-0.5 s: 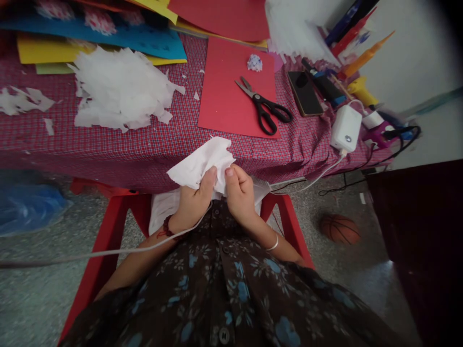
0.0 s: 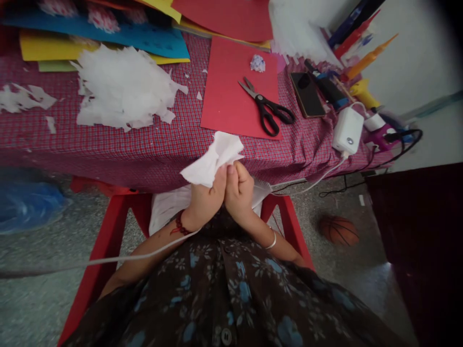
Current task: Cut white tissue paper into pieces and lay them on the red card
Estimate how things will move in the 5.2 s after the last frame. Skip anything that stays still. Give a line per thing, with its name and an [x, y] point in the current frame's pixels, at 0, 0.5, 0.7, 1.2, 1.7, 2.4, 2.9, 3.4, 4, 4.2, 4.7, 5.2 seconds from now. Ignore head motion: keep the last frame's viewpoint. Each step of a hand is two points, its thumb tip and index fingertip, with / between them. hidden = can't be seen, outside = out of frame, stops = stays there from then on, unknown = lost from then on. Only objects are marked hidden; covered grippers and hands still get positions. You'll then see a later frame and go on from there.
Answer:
white tissue paper sheet: [213, 159] [214, 159] [212, 163] [213, 163] [209, 159] [212, 161] [211, 162] [208, 164] [212, 157] [213, 158] [206, 170] [199, 163]
left hand: [226, 168]/[227, 156] [221, 156]/[223, 150] [220, 170]/[218, 151] [228, 183]/[227, 159] [220, 172]/[214, 149] [215, 177]/[210, 151] [210, 172]/[200, 153] unknown
right hand: [229, 165]/[230, 183] [234, 163]/[231, 180] [238, 162]/[236, 180] [232, 167]/[236, 185] [233, 169]/[237, 188] [228, 173]/[230, 194] [226, 172]/[222, 156] [224, 171]/[224, 155] [223, 171]/[217, 160] [223, 171]/[215, 160] [225, 175]/[224, 158] [215, 178]/[219, 157]

